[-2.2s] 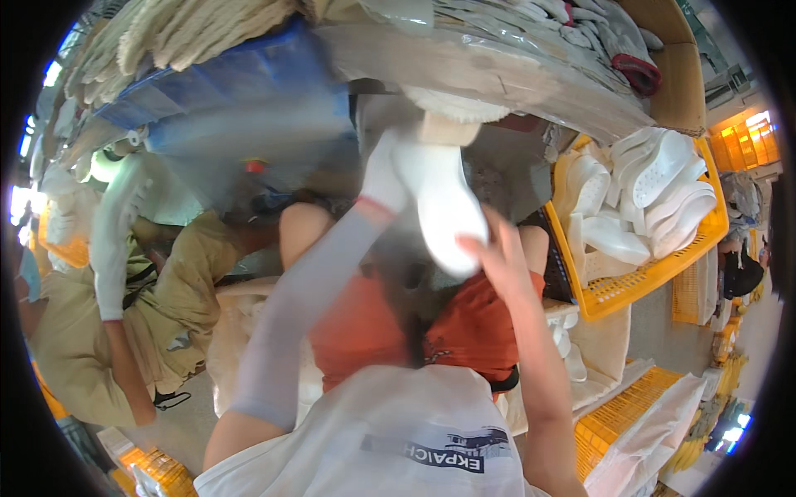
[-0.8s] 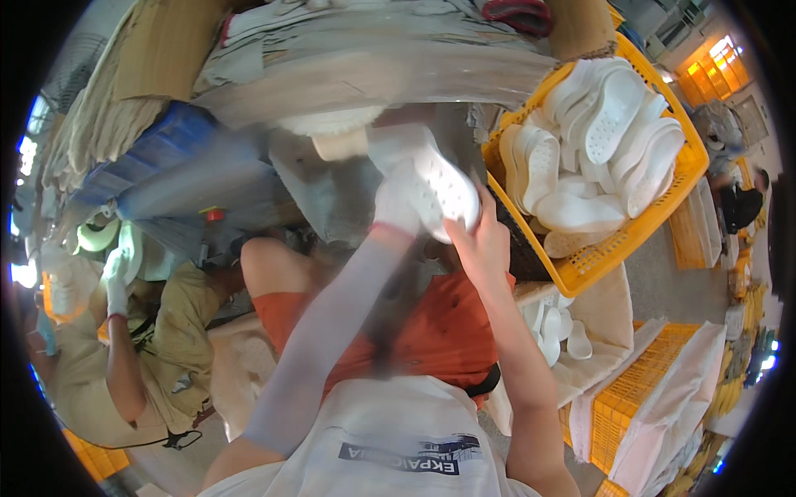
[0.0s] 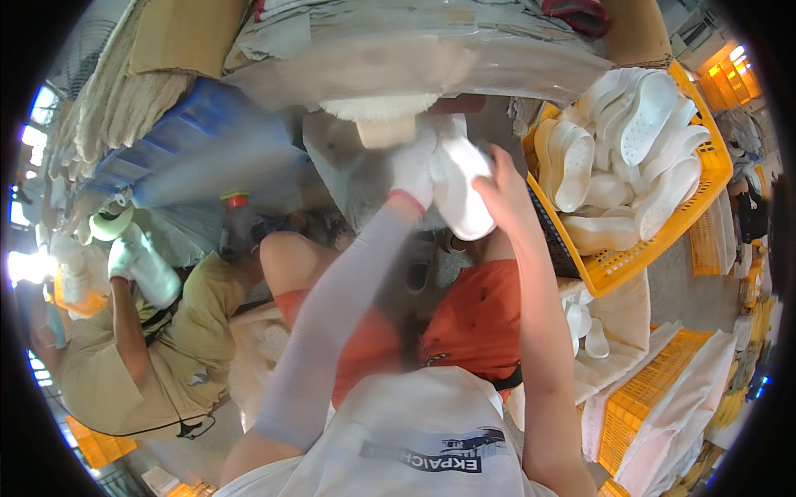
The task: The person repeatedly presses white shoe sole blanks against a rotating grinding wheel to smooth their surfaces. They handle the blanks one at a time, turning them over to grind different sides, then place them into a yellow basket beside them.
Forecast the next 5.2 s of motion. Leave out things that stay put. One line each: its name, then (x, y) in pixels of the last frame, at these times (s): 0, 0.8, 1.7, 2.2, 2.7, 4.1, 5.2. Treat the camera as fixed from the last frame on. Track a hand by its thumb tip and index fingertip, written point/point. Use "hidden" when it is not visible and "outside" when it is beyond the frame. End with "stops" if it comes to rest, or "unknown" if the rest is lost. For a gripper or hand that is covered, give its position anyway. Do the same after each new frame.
white shoe sole blank: (458, 180) (436, 147) (412, 185) (442, 197) (404, 164) (428, 176) (409, 209)
left hand: (449, 145)/(445, 143) (414, 142)/(411, 146) (416, 171)/(420, 171) (439, 190)/(438, 175) (386, 139)/(413, 138) (400, 146)/(415, 152) (365, 141)/(382, 137)
right hand: (469, 177)/(486, 148) (474, 158)/(467, 143) (445, 144)/(452, 144) (429, 244)/(468, 203) (382, 197)/(405, 191) (419, 213)/(426, 200) (404, 222)/(418, 185)

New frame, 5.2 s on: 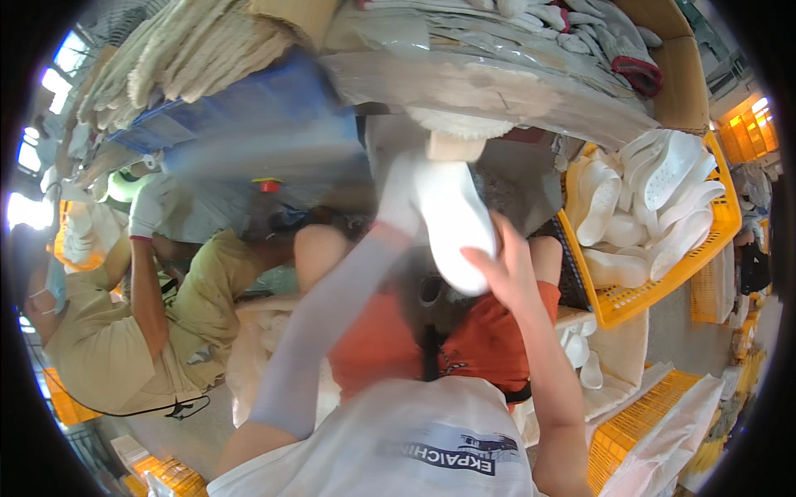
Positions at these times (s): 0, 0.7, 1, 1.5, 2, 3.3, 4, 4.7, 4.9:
white shoe sole blank: (455, 224) (509, 194) (500, 208) (493, 250) (455, 240) hidden hidden hidden hidden
white shoe sole blank: hidden hidden hidden hidden hidden (506, 170) (510, 189) (462, 173) (452, 183)
left hand: (418, 150)/(433, 149) (479, 148)/(498, 141) (457, 154)/(483, 149) (469, 197)/(461, 180) (413, 166)/(439, 159) (489, 162)/(491, 159) (490, 167)/(485, 163) (440, 173)/(421, 168) (443, 179)/(424, 177)
right hand: (458, 235)/(472, 202) (534, 194)/(525, 180) (519, 227)/(518, 207) (515, 232)/(514, 226) (455, 230)/(476, 203) (523, 188)/(543, 172) (520, 222)/(548, 194) (510, 167)/(503, 167) (505, 163)/(498, 163)

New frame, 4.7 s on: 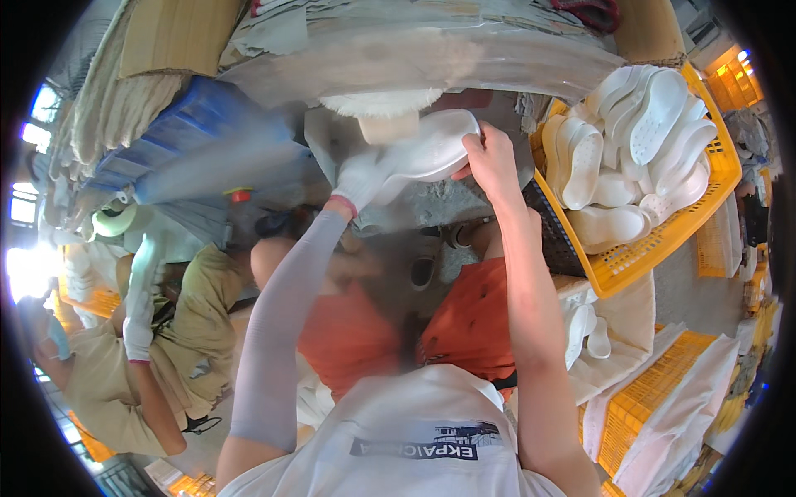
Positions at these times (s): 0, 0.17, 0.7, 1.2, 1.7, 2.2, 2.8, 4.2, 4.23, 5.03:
white shoe sole blank: (420, 152) (411, 163) (431, 176) (417, 189) (428, 172) (454, 190) (430, 172) (445, 214) (451, 218) hidden
left hand: (399, 154)/(383, 152) (400, 160)/(384, 161) (412, 148)/(425, 156) (376, 138)/(400, 147) (407, 145)/(438, 147) (421, 138)/(436, 135) (417, 144)/(436, 149) (373, 149)/(395, 140) (384, 153)/(405, 143) (601, 224)/(610, 177)
right hand: (467, 137)/(462, 138) (462, 133)/(457, 134) (434, 167)/(451, 145) (405, 229)/(425, 216) (416, 229)/(445, 209) (411, 185)/(422, 152) (434, 223)/(447, 210) (479, 256)/(471, 224) (518, 244)/(505, 217) (602, 228)/(634, 198)

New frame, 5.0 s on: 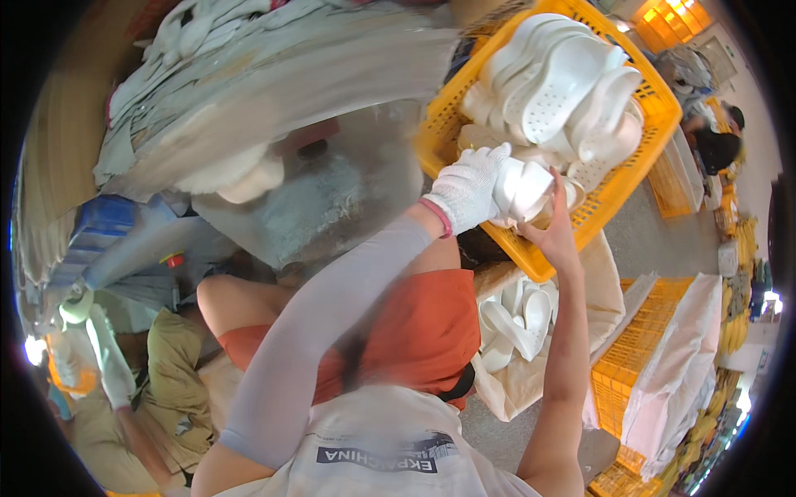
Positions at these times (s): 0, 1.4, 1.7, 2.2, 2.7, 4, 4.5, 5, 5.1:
stack of white sole blanks: (525, 189) (516, 171) (490, 174) (486, 137) (473, 127) hidden hidden hidden hidden
white shoe sole blank: hidden hidden hidden hidden (566, 134) (318, 245) (345, 164) (362, 197) (366, 181)
left hand: (510, 213)/(510, 160) (516, 159)/(467, 115) (510, 236)/(525, 181) (495, 191)/(491, 165) (519, 199)/(508, 151) (310, 240)/(312, 228) (343, 164)/(340, 155) (322, 163)/(330, 163) (328, 158)/(337, 158)
right hand: (515, 215)/(548, 173) (576, 209)/(558, 192) (522, 218)/(525, 203) (505, 212)/(529, 181) (581, 185)/(594, 174) (334, 261)/(330, 240) (343, 177)/(365, 147) (356, 193)/(371, 156) (373, 214)/(391, 169)

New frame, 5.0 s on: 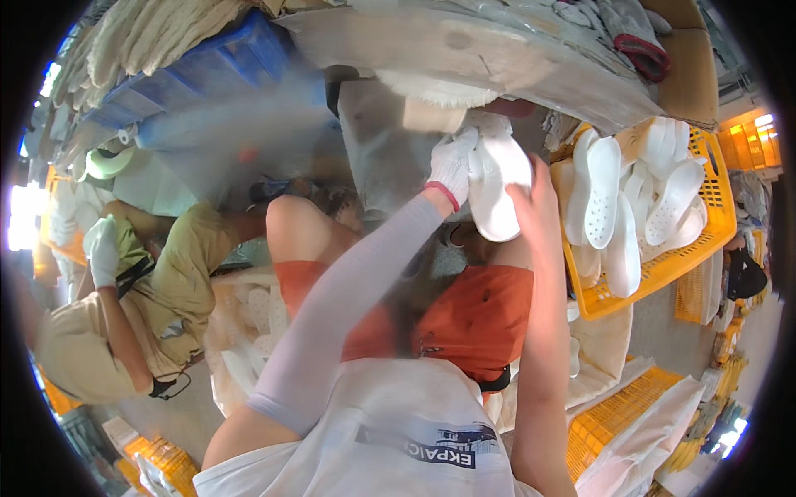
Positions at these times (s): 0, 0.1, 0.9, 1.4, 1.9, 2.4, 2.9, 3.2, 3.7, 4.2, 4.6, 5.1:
white shoe sole blank: (498, 180) (508, 169) (434, 182) (468, 189) (443, 174) (452, 179) (442, 177) (447, 146) (463, 159) (445, 147) (456, 211) (445, 202)
left hand: (470, 133)/(475, 137) (473, 131)/(478, 135) (444, 158)/(439, 162) (452, 167)/(450, 175) (420, 133)/(450, 139) (414, 130)/(426, 140) (416, 138)/(442, 144) (414, 123)/(441, 131) (445, 123)/(447, 125) (423, 127)/(446, 134) (427, 127)/(448, 130) (391, 117)/(414, 115)
right hand: (504, 175)/(523, 151) (515, 200)/(541, 170) (479, 141)/(489, 131) (455, 258)/(471, 235) (414, 201)/(439, 186) (419, 192)/(444, 185) (422, 214)/(449, 205) (432, 174)/(453, 162) (438, 192)/(451, 168) (438, 161)/(449, 161) (437, 197)/(444, 168) (450, 213)/(458, 187)

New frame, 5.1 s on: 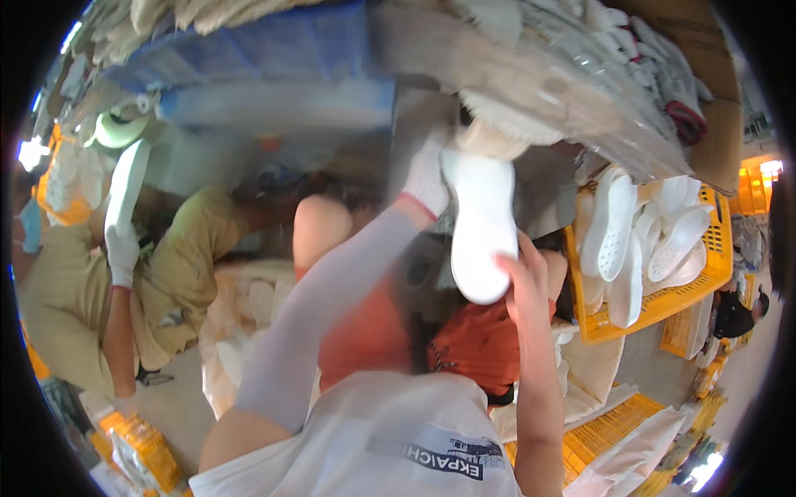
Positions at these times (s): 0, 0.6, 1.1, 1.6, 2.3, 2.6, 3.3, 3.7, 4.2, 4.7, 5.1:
white shoe sole blank: (616, 225) (614, 219) (548, 247) (498, 158) (514, 171) (485, 165) (492, 214) (474, 200) (504, 209) (502, 218) (491, 209)
left hand: (436, 130)/(458, 131) (584, 305)/(577, 302) (540, 223)/(548, 216) (483, 161)/(474, 151) (500, 175)/(484, 156) (469, 161)/(443, 155) (488, 201)/(487, 199) (449, 138)/(455, 155) (475, 161)/(503, 163) (471, 144)/(494, 153) (488, 154)/(487, 159)
right hand: (491, 237)/(496, 210) (615, 248)/(621, 252) (572, 304)/(588, 289) (528, 174)/(534, 167) (539, 207)/(549, 184) (540, 174)/(530, 164) (489, 235)/(532, 218) (466, 236)/(485, 231) (480, 248)/(509, 240) (476, 191)/(495, 171) (482, 243)/(503, 234)

